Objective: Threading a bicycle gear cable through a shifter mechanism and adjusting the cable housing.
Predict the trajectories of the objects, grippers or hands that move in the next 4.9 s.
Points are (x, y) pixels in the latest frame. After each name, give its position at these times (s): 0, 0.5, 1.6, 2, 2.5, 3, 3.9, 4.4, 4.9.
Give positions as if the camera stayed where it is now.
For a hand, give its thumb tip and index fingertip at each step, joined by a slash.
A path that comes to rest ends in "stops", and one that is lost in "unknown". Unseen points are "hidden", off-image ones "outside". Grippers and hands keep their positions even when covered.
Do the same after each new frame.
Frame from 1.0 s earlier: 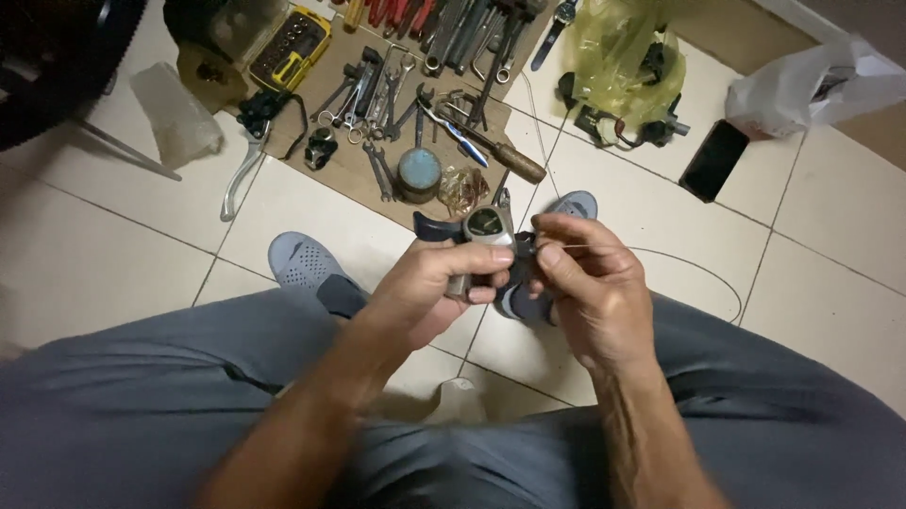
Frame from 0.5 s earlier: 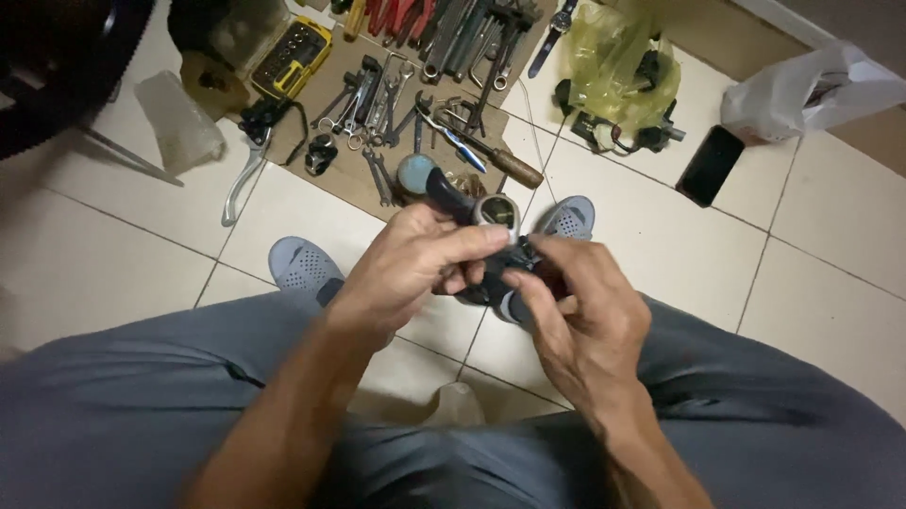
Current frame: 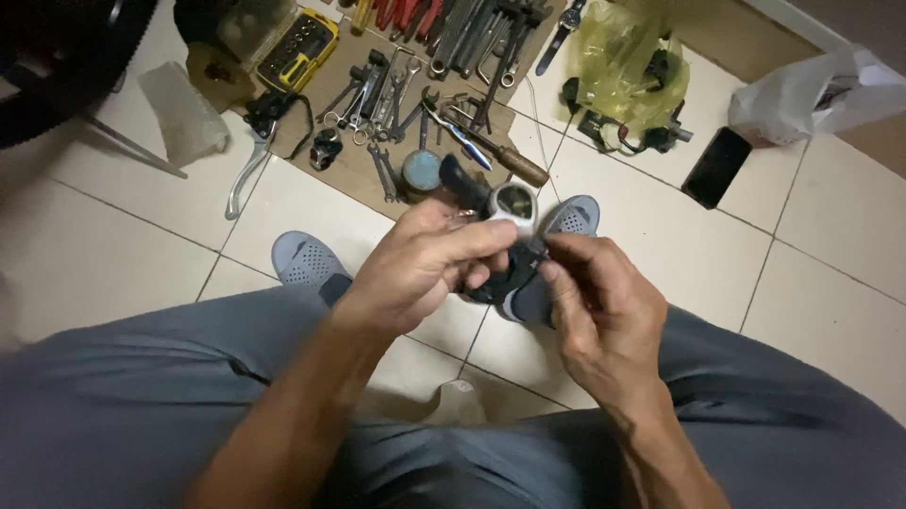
silver and black gear shifter: (505, 212) (512, 223) (514, 231) (515, 220) (518, 226) (531, 234) (508, 210) (499, 255) (500, 323)
thin steel gear cable: (549, 181) (552, 183) (540, 169) (534, 159) (530, 154) (529, 154) (558, 254) (605, 272) (559, 196)
left hand: (511, 229)/(510, 215) (545, 266)/(506, 210) (546, 273)/(528, 215) (507, 222)/(518, 216) (513, 233)/(517, 199) (529, 251)/(528, 213) (506, 216)/(492, 185) (445, 237)/(513, 219) (537, 286)/(557, 300)
right hand: (550, 261)/(549, 243) (561, 263)/(555, 259) (562, 273)/(567, 282) (551, 270)/(556, 249) (547, 261)/(558, 286) (564, 271)/(553, 277) (569, 265)/(555, 251) (591, 250)/(585, 232) (546, 247)/(546, 239)

